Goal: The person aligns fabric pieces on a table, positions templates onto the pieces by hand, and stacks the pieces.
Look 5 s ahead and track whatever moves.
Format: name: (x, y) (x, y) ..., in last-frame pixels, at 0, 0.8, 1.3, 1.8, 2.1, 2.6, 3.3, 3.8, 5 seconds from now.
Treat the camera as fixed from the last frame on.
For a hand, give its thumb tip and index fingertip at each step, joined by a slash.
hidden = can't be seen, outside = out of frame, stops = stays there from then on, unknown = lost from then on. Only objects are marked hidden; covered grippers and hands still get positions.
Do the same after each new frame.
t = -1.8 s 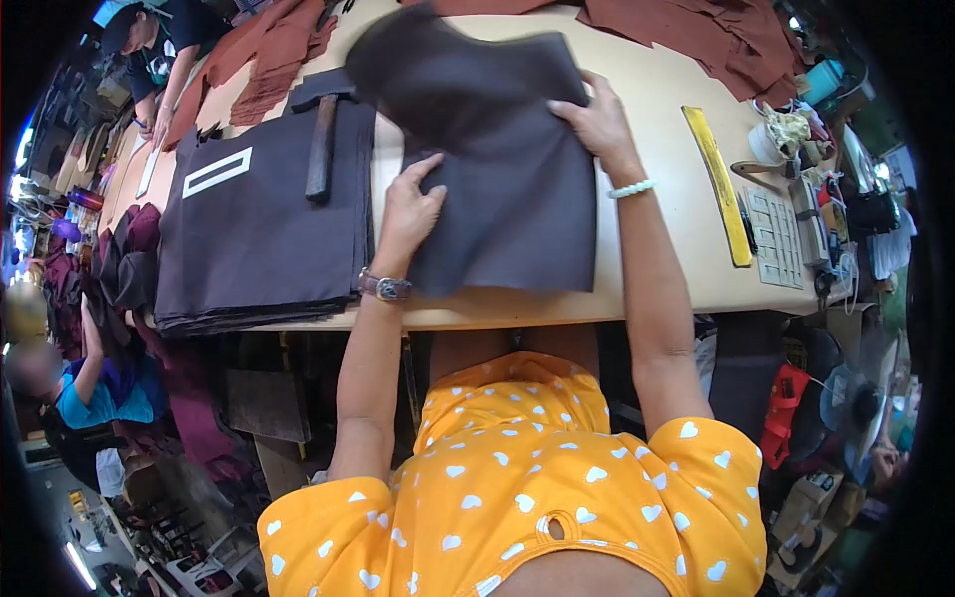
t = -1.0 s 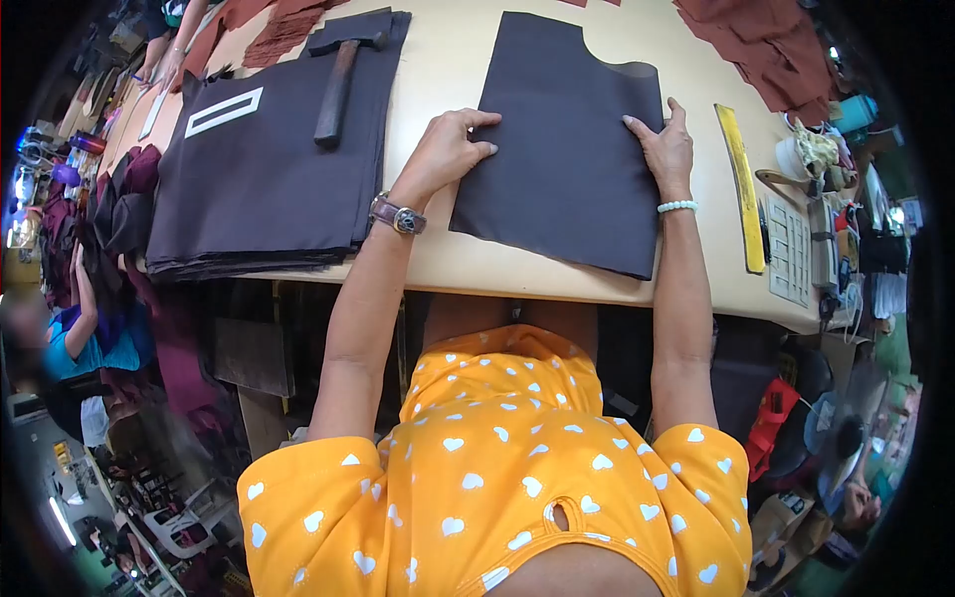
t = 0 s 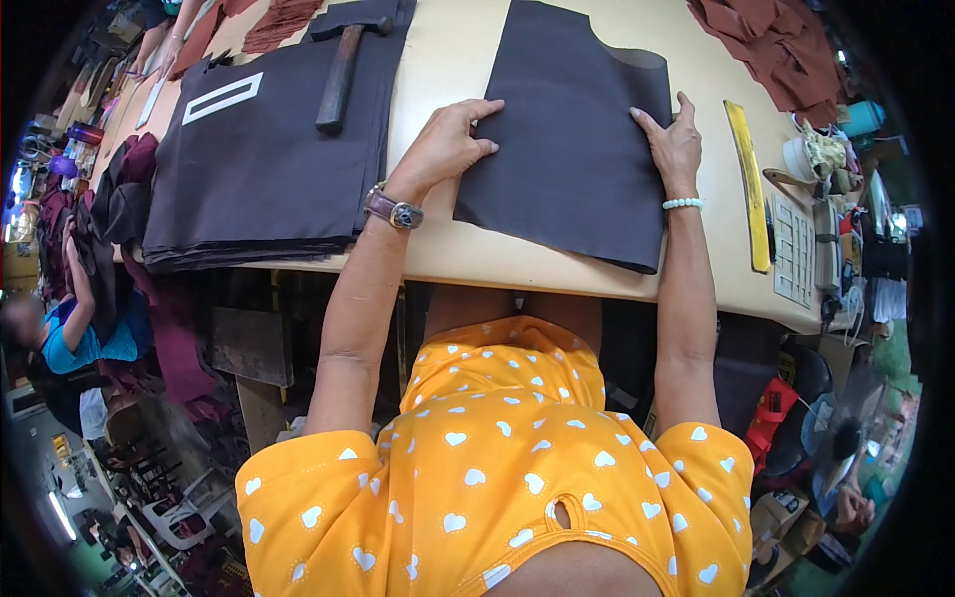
dark fabric panel with curved cutout: (567, 142) (566, 139) (580, 129) (574, 136) (569, 143) (567, 185) (558, 202) (530, 221) (525, 234)
black thread snips: (771, 239) (771, 239) (771, 239) (771, 239) (771, 239) (771, 239) (770, 223) (693, 194) (630, 194)
left hand: (493, 148)/(501, 104) (648, 221)/(644, 180) (658, 270)/(657, 187) unknown
right hand: (632, 109)/(682, 96) (629, 113)/(679, 97) (676, 255)/(682, 212) (679, 130)/(686, 98) (668, 100)/(686, 75) (656, 164)/(684, 122) (767, 221)/(776, 217) (698, 180)/(689, 161) (624, 193)/(631, 161)

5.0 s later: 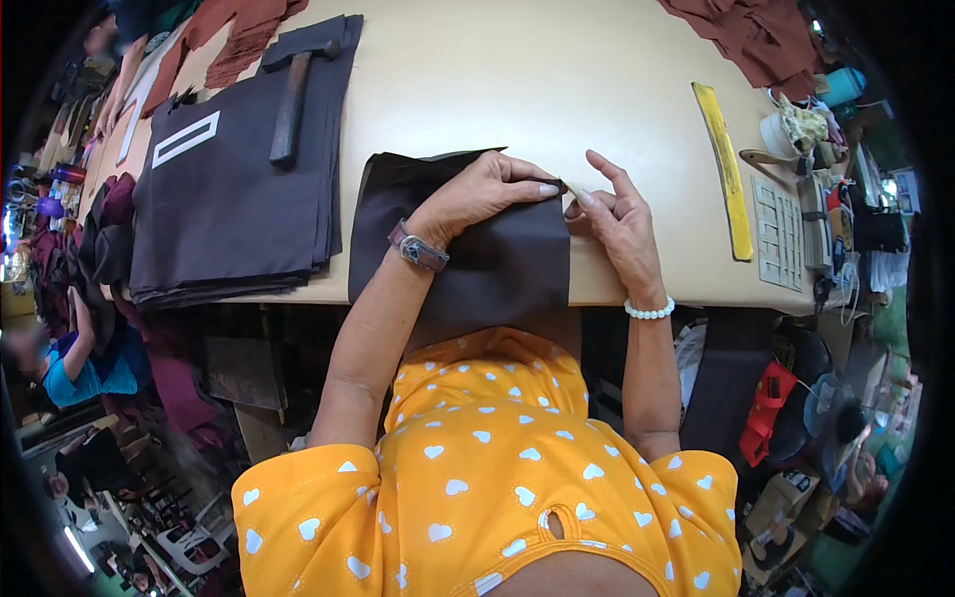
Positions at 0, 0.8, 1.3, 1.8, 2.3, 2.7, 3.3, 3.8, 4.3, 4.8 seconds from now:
dark fabric panel with curved cutout: (477, 251) (471, 256) (485, 237) (500, 213) (493, 218) (489, 217) (489, 215) (491, 216) (529, 210) (516, 213)
black thread snips: (582, 199) (720, 206) (756, 211) stops
left hand: (551, 190)/(560, 190) (552, 193)/(562, 191) (604, 168)/(606, 154) (417, 236)/(396, 227) (393, 228)/(379, 202) (388, 220)/(379, 194) (394, 212)/(378, 181) (436, 222)/(402, 169) (458, 232)/(422, 179) (459, 236)/(418, 174)
right hand: (578, 197)/(587, 160) (696, 183)/(685, 178) (601, 198)/(624, 159) (599, 189)/(632, 155) (599, 190)/(633, 156) (600, 189)/(632, 155) (599, 191)/(634, 156) (586, 189)/(622, 151) (462, 228)/(487, 179) (484, 230)/(487, 184)

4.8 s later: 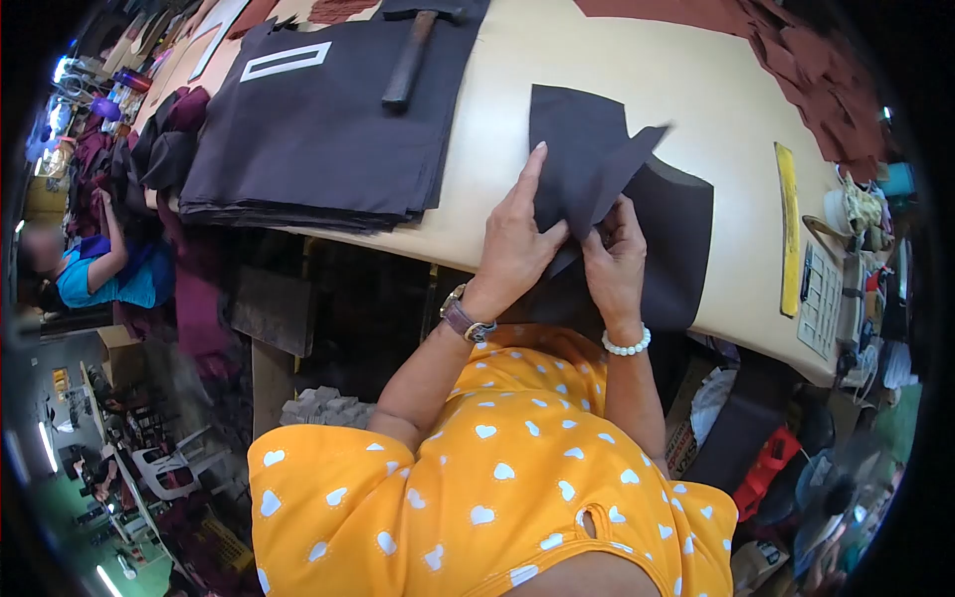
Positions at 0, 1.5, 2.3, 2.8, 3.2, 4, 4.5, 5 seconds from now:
dark fabric panel with curved cutout: (619, 216) (667, 237) (659, 254) (663, 256) (645, 247) stops
long yellow strip template: (789, 228) (789, 228) (789, 228) (789, 228) (794, 225) (655, 260) (648, 257) (646, 214)
left hand: (565, 223)/(540, 154) (485, 182)/(479, 129) (550, 219)/(533, 169) (553, 216)/(530, 162) (571, 202)/(543, 144) (536, 192)/(527, 151) (552, 252)/(551, 219) (548, 214)/(551, 183)
right hand: (586, 224)/(598, 183) (766, 284)/(805, 273) (674, 300)/(707, 271) (731, 248)/(753, 226) (787, 236)/(802, 236) (708, 237)/(717, 214) (748, 293)/(760, 282) (742, 279)/(755, 260)

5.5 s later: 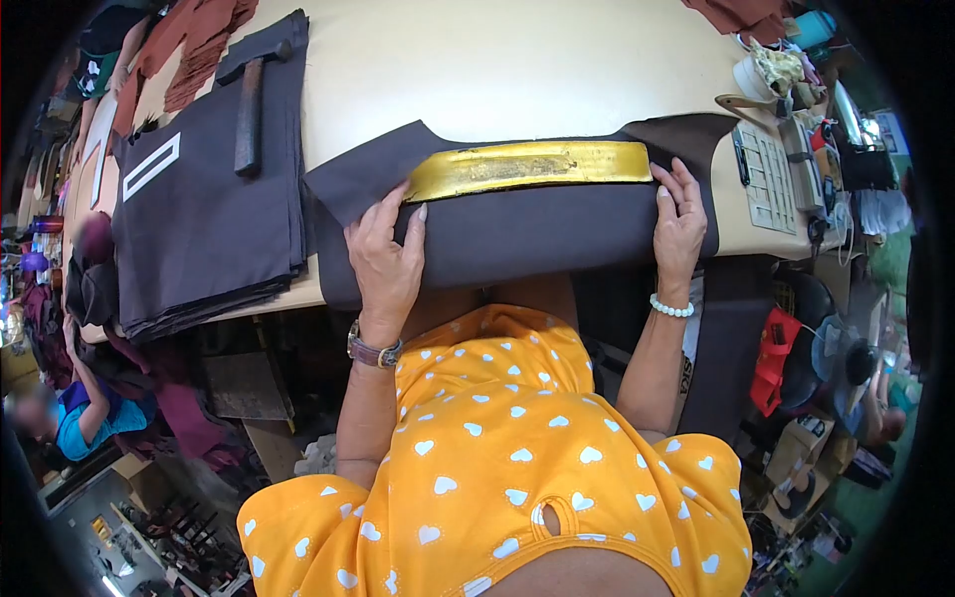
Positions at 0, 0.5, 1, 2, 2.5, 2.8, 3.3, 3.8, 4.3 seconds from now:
black thread snips: (742, 158) (742, 158) (742, 158) (742, 158) (743, 138) (650, 110) (369, 112) (391, 108) (391, 108)
left hand: (420, 211)/(405, 183) (379, 161)/(371, 131) (346, 124)/(340, 95) (416, 216)/(403, 192) (416, 212)/(402, 173) (414, 211)/(400, 174) (414, 211)/(404, 185) stops
right hand: (665, 188)/(672, 162) (672, 137)/(665, 110) (689, 123)/(682, 99) (719, 167)/(727, 147) (750, 144)/(751, 140) (655, 130)/(650, 112) (400, 118)/(389, 110) (668, 185)/(672, 162) (671, 185)/(673, 159)

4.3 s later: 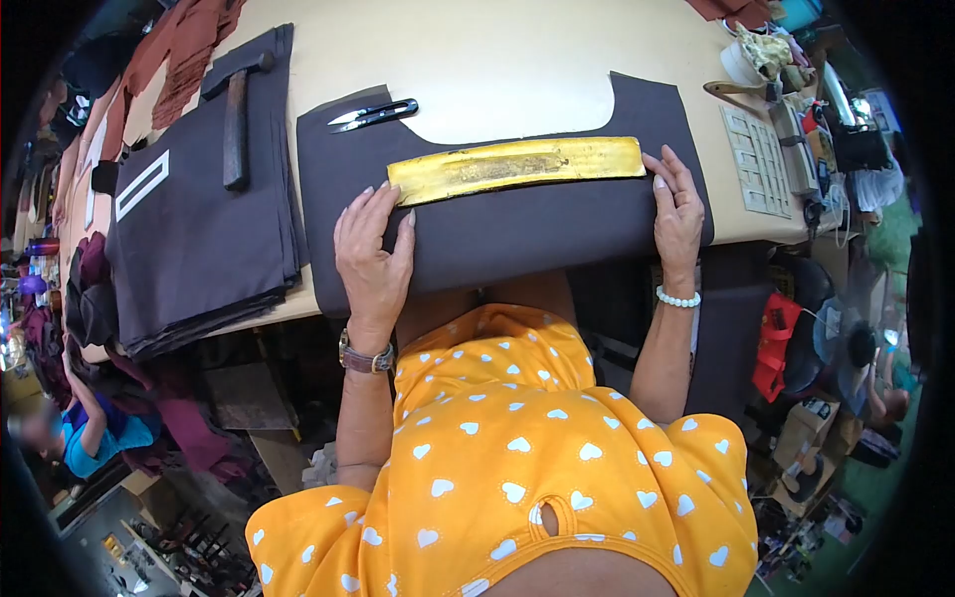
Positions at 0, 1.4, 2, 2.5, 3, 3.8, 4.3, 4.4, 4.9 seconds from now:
left hand: (407, 218)/(395, 187) (406, 219)/(397, 188) (405, 219)/(400, 190) (404, 218)/(401, 193) (424, 218)/(416, 187) (482, 216)/(471, 175) stops
right hand: (662, 176)/(663, 149) (653, 178)/(660, 152) (642, 181)/(641, 167) (640, 180)/(640, 164) (639, 180)/(640, 169) (712, 159)/(713, 152) (779, 170)/(779, 168) (770, 141)/(770, 141) (752, 116)/(760, 122)

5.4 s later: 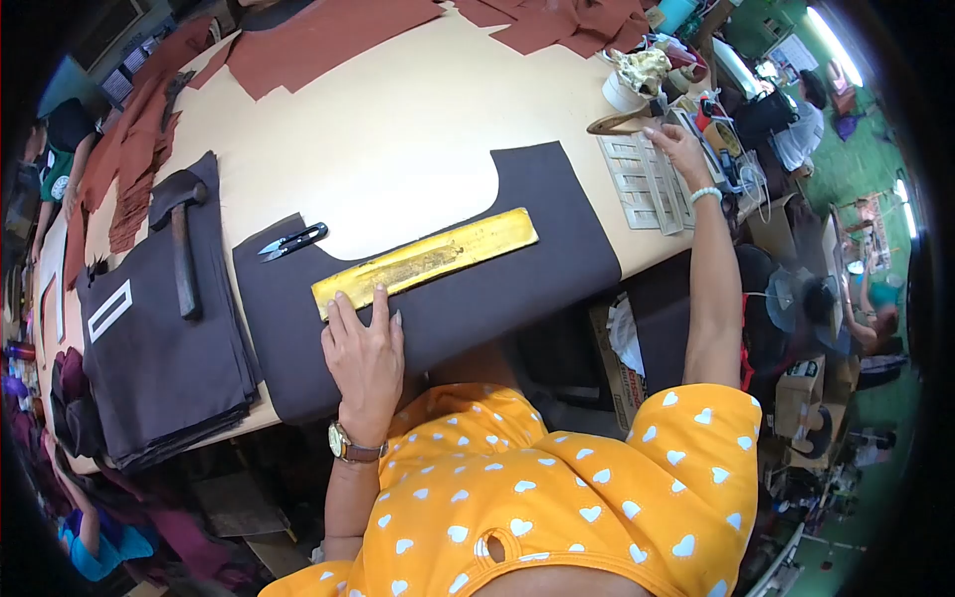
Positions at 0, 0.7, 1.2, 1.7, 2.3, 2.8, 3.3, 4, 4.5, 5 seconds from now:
white rectangular slotted frame: (667, 182) (655, 179) (648, 182) (458, 294) (430, 302) stops
left hand: (391, 319)/(376, 286) (390, 316)/(375, 286) (365, 299)/(360, 287) (341, 319)/(333, 273) (364, 327)/(336, 270) (365, 326)/(339, 271) (365, 333)/(364, 302) (368, 358)/(378, 322) (368, 368)/(379, 325) (354, 372)/(358, 338)
right hand: (652, 126)/(661, 131) (651, 201)/(661, 202) (662, 152)/(680, 123) (511, 263)/(515, 249) (494, 275)/(500, 249) (503, 275)/(513, 251) (502, 281)/(506, 264) (410, 349)/(440, 278) (378, 388)/(398, 318) (542, 265)/(567, 228)

